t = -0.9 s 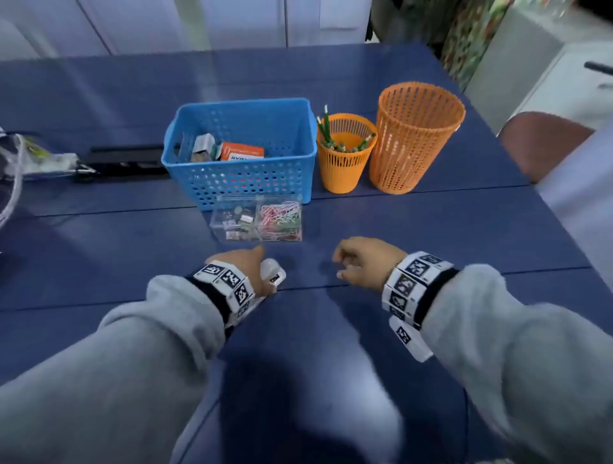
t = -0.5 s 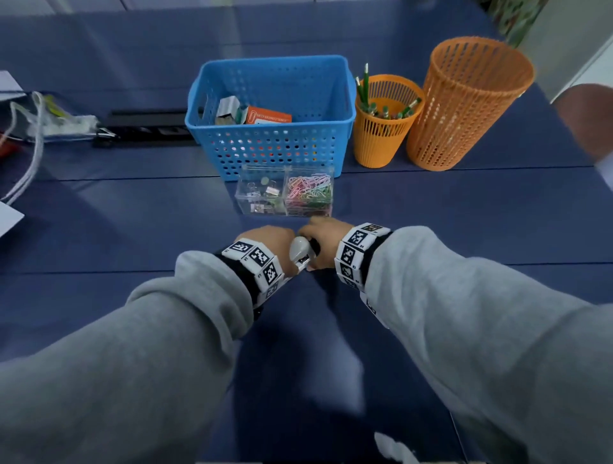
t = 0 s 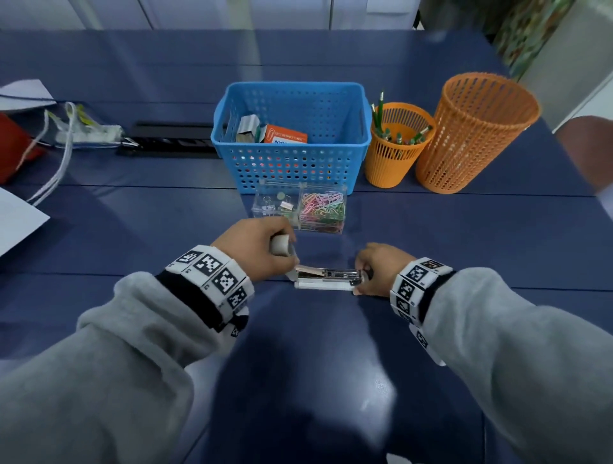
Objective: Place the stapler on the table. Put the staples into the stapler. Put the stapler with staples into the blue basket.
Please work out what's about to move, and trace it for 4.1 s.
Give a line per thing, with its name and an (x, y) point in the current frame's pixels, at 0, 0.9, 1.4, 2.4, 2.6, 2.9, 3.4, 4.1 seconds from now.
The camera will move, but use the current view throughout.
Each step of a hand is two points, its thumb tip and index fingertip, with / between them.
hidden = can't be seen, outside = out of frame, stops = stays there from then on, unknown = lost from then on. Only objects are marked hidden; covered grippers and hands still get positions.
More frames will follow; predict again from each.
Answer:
white stapler: (316, 276) (326, 279) (325, 279) (316, 279) (317, 279) (307, 278) (316, 274) (351, 275)
strip of metal staples: hidden hidden (395, 272) (337, 272) (336, 272) hidden hidden hidden
left hand: (298, 259)/(294, 245) (302, 283)/(307, 257) (293, 283)/(301, 266) (291, 284)/(299, 263) (290, 284)/(299, 263) (264, 287)/(265, 271) (283, 264)/(283, 243) (340, 284)/(347, 265)
right hand: (352, 291)/(358, 271) (364, 284)/(362, 259) (400, 277)/(408, 275) (348, 266)/(346, 270) (354, 265)/(353, 272) (345, 271)/(347, 276) (349, 275)/(347, 266) (357, 293)/(364, 273)

